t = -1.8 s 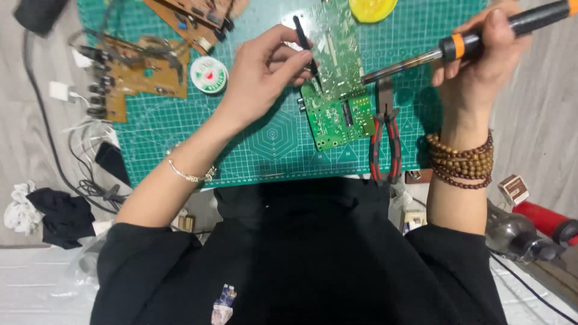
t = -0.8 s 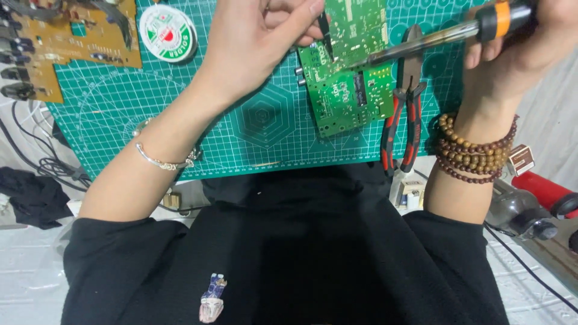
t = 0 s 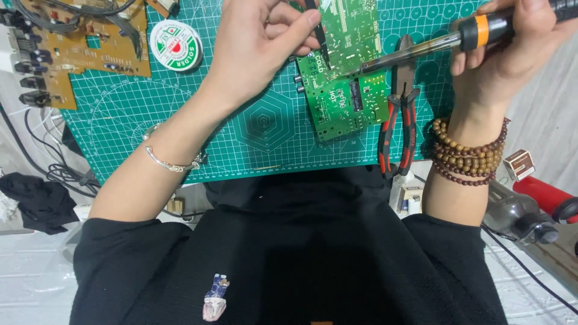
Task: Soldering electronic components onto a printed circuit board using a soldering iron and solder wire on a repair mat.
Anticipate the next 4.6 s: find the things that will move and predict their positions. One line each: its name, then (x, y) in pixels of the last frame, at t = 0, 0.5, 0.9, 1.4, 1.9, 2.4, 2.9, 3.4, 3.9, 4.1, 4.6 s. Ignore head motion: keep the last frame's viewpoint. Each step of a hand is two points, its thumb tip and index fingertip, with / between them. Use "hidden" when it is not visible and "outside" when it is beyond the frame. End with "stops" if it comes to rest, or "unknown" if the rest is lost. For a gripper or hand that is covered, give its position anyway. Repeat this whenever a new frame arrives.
black and orange soldering iron: (478, 32) (462, 37) (463, 39) (464, 37) (463, 34) (463, 34) stops
left hand: (315, 20)/(316, 0) (317, 21)/(318, 6) (318, 21)/(313, 17) (316, 20)/(316, 10) (315, 20)/(309, 12) (313, 19)/(311, 9) (313, 25)/(309, 19) (315, 22)/(308, 24) (311, 23)/(307, 12) (311, 22)/(307, 14) (311, 22)/(308, 8)
right hand: (537, 3)/(510, 1) (518, 4)/(493, 13) (520, 7)/(490, 18) (521, 5)/(500, 7) (519, 3)/outside (519, 3)/outside (514, 6)/(493, 13) (515, 4)/(496, 8) (513, 5)/(491, 12) (515, 2)/(494, 7) (513, 6)/outside

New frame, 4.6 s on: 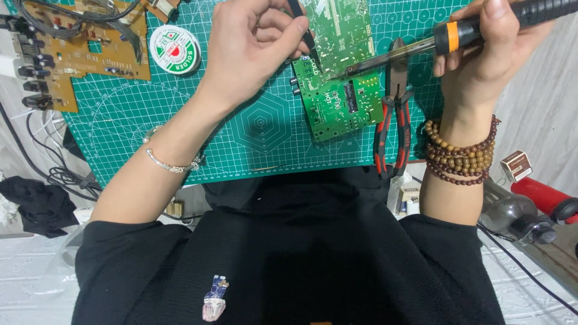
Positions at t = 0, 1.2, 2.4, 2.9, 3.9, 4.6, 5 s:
black and orange soldering iron: (450, 37) (449, 35) (449, 35) (450, 34) (498, 21) (486, 14) (504, 13)
black tweezers: (305, 32) (306, 31) (307, 31) (305, 32) (325, 66) (317, 62) (332, 59)
left hand: (305, 25)/(302, 12) (305, 25)/(300, 13) (306, 24)/(300, 12) (301, 23)/(298, 9) (321, 74)/(315, 68) (322, 76)/(314, 70) (319, 73)/(313, 62)
right hand: (501, 8)/outside (499, 8)/outside (498, 10)/outside (497, 10)/outside (554, 4)/outside outside outside

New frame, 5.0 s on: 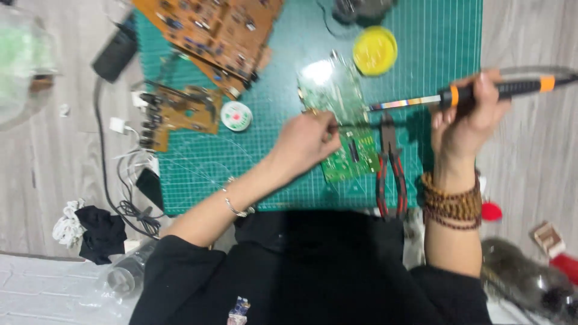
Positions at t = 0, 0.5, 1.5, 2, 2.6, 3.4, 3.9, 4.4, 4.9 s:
black and orange soldering iron: (454, 96) (446, 96) (449, 94) (449, 101) (440, 98) (438, 106) (438, 107) (443, 98) (450, 110)
black tweezers: (341, 125) (333, 138) (319, 154) (327, 157) (330, 154) (334, 159) (334, 159) (318, 163) (297, 134)
left hand: (332, 135)/(328, 127) (329, 145)/(321, 139) (326, 152)/(325, 135) (326, 148)/(327, 136) (328, 149)/(327, 132) (329, 153)/(323, 142) (329, 155)/(325, 141) (322, 163)/(321, 141) (310, 138)/(309, 132)
right hand: (484, 80)/(471, 87) (472, 79)/(462, 88) (482, 78)/(464, 87) (481, 90)/(454, 93) (472, 84)/(449, 91) (464, 90)/(449, 97) (465, 91)/(448, 100) (471, 81)/(451, 91) (482, 98)/(457, 102)

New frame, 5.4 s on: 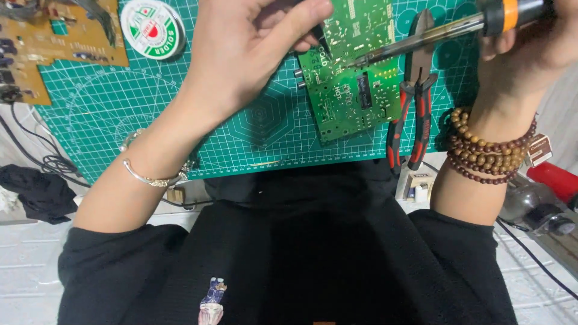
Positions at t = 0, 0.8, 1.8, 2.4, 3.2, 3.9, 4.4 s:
black and orange soldering iron: (504, 14) (499, 19) (501, 18) (488, 21) (481, 22) stops
black tweezers: (317, 27) (315, 32) (315, 32) (307, 34) (303, 37) (305, 37) (311, 41)
left hand: (324, 12)/(324, 3) (309, 15)/(312, 21) (298, 14)/(308, 26) (297, 15)/(303, 24) (299, 19)/(299, 24) (299, 19)/(302, 33) (307, 25)/(305, 38)
right hand: outside/(511, 17) (564, 11)/(506, 10) (571, 18)/(523, 15) (555, 4)/(502, 19) outside/(495, 20) (546, 5)/(499, 15) (545, 7)/(495, 19)

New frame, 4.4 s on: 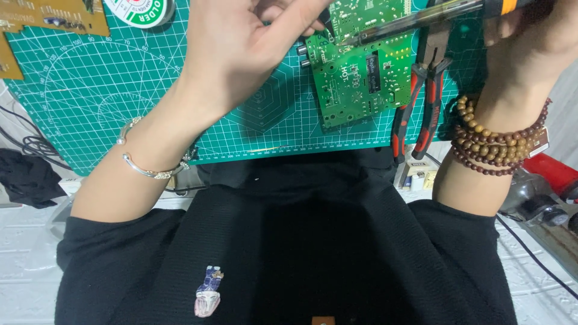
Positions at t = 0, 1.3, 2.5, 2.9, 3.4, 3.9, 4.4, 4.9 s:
left hand: outside/(317, 13) outside/(301, 24) (326, 0)/(320, 10) stops

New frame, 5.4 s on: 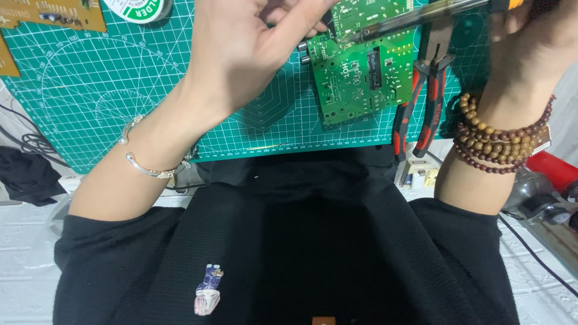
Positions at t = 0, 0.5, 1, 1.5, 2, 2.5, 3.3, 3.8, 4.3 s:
black and orange soldering iron: (508, 4) (506, 3) (502, 2) (497, 3) (488, 4) (444, 6) (443, 6) hidden hidden
left hand: outside/(324, 10) outside/(324, 9) outside/(318, 16) outside/(321, 7) outside/(321, 11) outside/(318, 7) outside/(318, 1) outside/(317, 0) outside/(309, 9)
right hand: outside outside outside/(523, 12) outside outside/(518, 1) outside/(518, 2) outside/(550, 6) unknown

